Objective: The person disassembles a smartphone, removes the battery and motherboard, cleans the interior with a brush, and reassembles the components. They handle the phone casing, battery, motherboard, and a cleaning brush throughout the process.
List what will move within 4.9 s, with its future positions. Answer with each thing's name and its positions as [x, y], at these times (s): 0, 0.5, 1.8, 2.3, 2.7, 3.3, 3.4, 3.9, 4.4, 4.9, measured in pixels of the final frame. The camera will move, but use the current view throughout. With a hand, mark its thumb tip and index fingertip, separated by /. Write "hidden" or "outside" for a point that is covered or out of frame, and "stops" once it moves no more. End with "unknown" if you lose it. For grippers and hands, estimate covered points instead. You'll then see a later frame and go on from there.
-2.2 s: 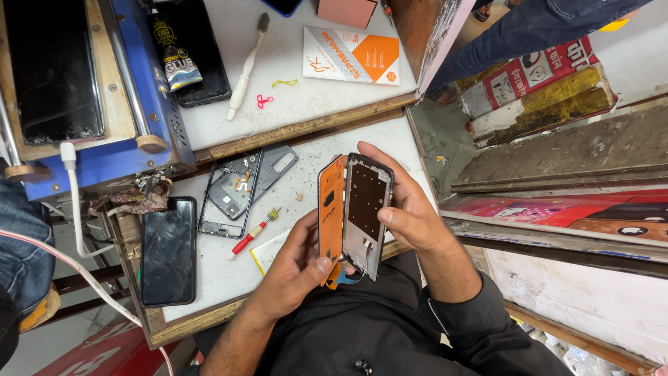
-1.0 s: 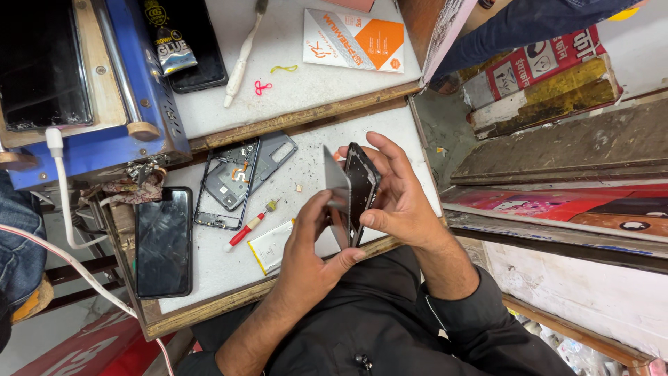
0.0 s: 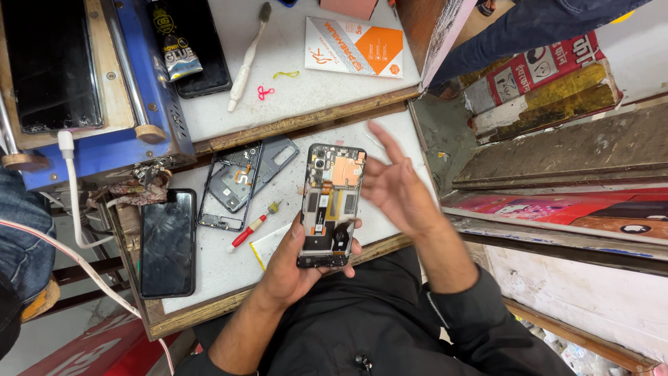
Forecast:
opened smartphone with exposed circuit board: [331, 206] [341, 194] stops
left hand: [296, 226]/[335, 205] [312, 208]/[307, 197] [341, 203]/[325, 200] [340, 199]/[337, 183] stops
right hand: [410, 158]/[367, 124] [364, 158]/[341, 138] [375, 165]/[343, 147] [377, 166]/[343, 147] [385, 163]/[343, 147] stops

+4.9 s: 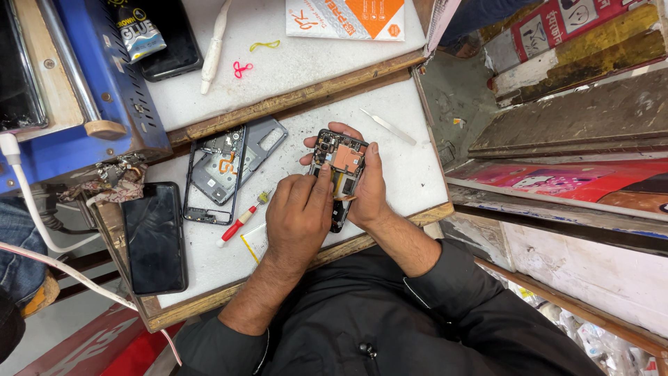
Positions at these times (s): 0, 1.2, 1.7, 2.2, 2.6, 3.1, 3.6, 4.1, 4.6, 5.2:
opened smartphone with exposed circuit board: [336, 180] [332, 184] [332, 182] [331, 185] [331, 185] [330, 187] [333, 186] [334, 182] [325, 186] [322, 192]
left hand: [328, 187]/[326, 165] [330, 229]/[318, 201] [333, 230]/[320, 200] [343, 213]/[322, 178] [338, 198]/[319, 170] [333, 190]/[331, 179] [261, 248]/[255, 226] [316, 248]/[306, 227] [323, 226]/[316, 192] [320, 237]/[309, 200]
right hand: [377, 140]/[331, 125] [376, 134]/[329, 123] [376, 134]/[328, 124] [370, 138]/[324, 128] [368, 136]/[323, 129] [365, 137]/[321, 132] [378, 134]/[326, 124] [379, 133]/[330, 120] [354, 146]/[319, 127] [349, 197]/[339, 208]

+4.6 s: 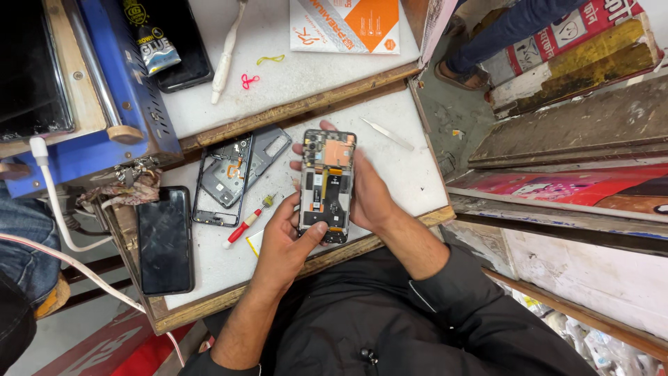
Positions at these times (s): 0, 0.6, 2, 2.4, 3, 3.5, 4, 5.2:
opened smartphone with exposed circuit board: [327, 186] [324, 192] [345, 196] [404, 180] [409, 195] [401, 198] [401, 197] [341, 223]
small red and white screwdriver: [248, 221] [248, 221] [248, 221] [238, 217] [247, 212] [241, 180] [318, 149] [320, 189]
left hand: [325, 224]/[318, 193] [322, 235]/[311, 200] [337, 241]/[329, 202] [246, 235]/[239, 218] [257, 218]/[244, 205] [253, 187]/[247, 177] [325, 159]/[296, 122] [330, 197]/[293, 164]
right hand: [353, 147]/[321, 131] [349, 197]/[340, 208] [369, 152]/[340, 126] [442, 138]/[413, 114] [452, 152]/[413, 135] [445, 154]/[404, 139] [446, 156]/[404, 140] [359, 168]/[318, 171]

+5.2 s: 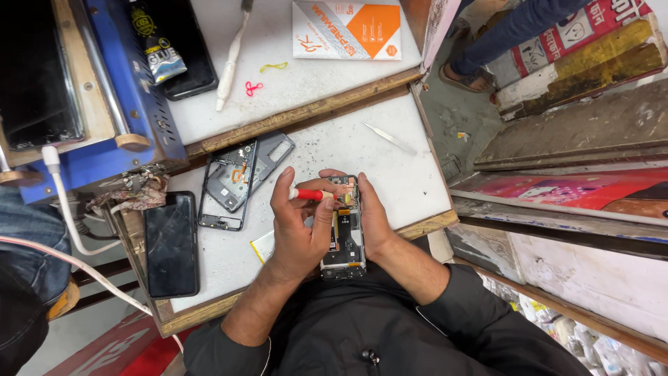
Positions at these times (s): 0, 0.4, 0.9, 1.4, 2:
small red and white screwdriver: [316, 195] [322, 197] [322, 196] [342, 195] hidden
left hand: [330, 202]/[293, 169] [334, 201]/[304, 173] [335, 201]/[308, 174] [351, 208]/[374, 187] [357, 194]/[379, 166]

